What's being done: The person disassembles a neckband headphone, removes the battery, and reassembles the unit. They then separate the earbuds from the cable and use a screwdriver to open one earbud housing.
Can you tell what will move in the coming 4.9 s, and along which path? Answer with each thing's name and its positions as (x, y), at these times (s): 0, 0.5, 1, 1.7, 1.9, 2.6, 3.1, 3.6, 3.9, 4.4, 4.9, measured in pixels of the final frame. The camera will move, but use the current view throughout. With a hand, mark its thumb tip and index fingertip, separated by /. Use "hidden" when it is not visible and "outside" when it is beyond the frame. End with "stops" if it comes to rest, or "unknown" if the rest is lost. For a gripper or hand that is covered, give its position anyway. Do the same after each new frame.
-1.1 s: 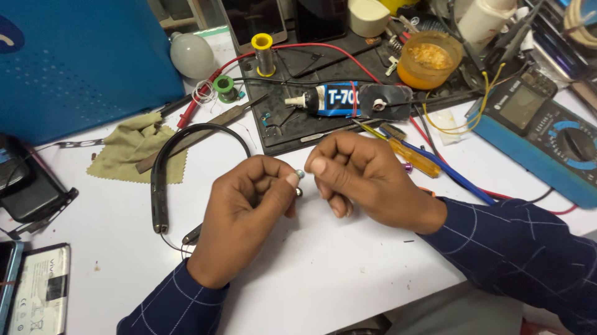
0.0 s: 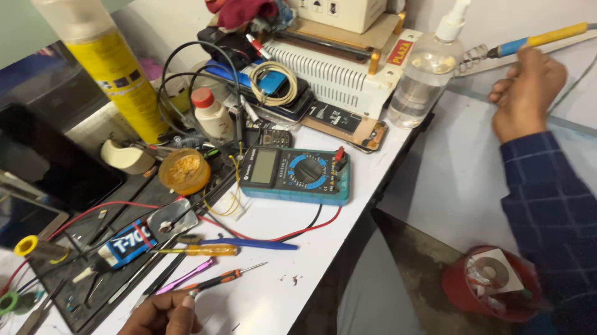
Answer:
blue and yellow soldering iron: (518, 45) hidden hidden (299, 249) (288, 258) (326, 226) (335, 261) (320, 279) (325, 276) (317, 293) (326, 299)
small silver earbud speaker on a wire: (194, 293) (173, 332) outside outside outside outside outside outside outside stops
left hand: (187, 299)/(188, 300) outside outside outside outside outside/(171, 334) outside outside outside outside outside

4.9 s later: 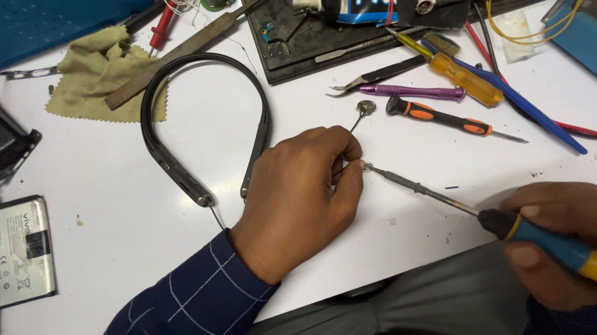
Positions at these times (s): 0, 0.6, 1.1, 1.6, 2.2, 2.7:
blue and yellow soldering iron: (511, 226) (535, 216) (516, 213) (506, 213) (509, 217) (511, 216)
right hand: (516, 237)/(542, 205) (531, 227)/(532, 204) (524, 225)/(544, 187) (510, 221)/(535, 189) (514, 226)/(534, 191) (515, 224)/(536, 191)

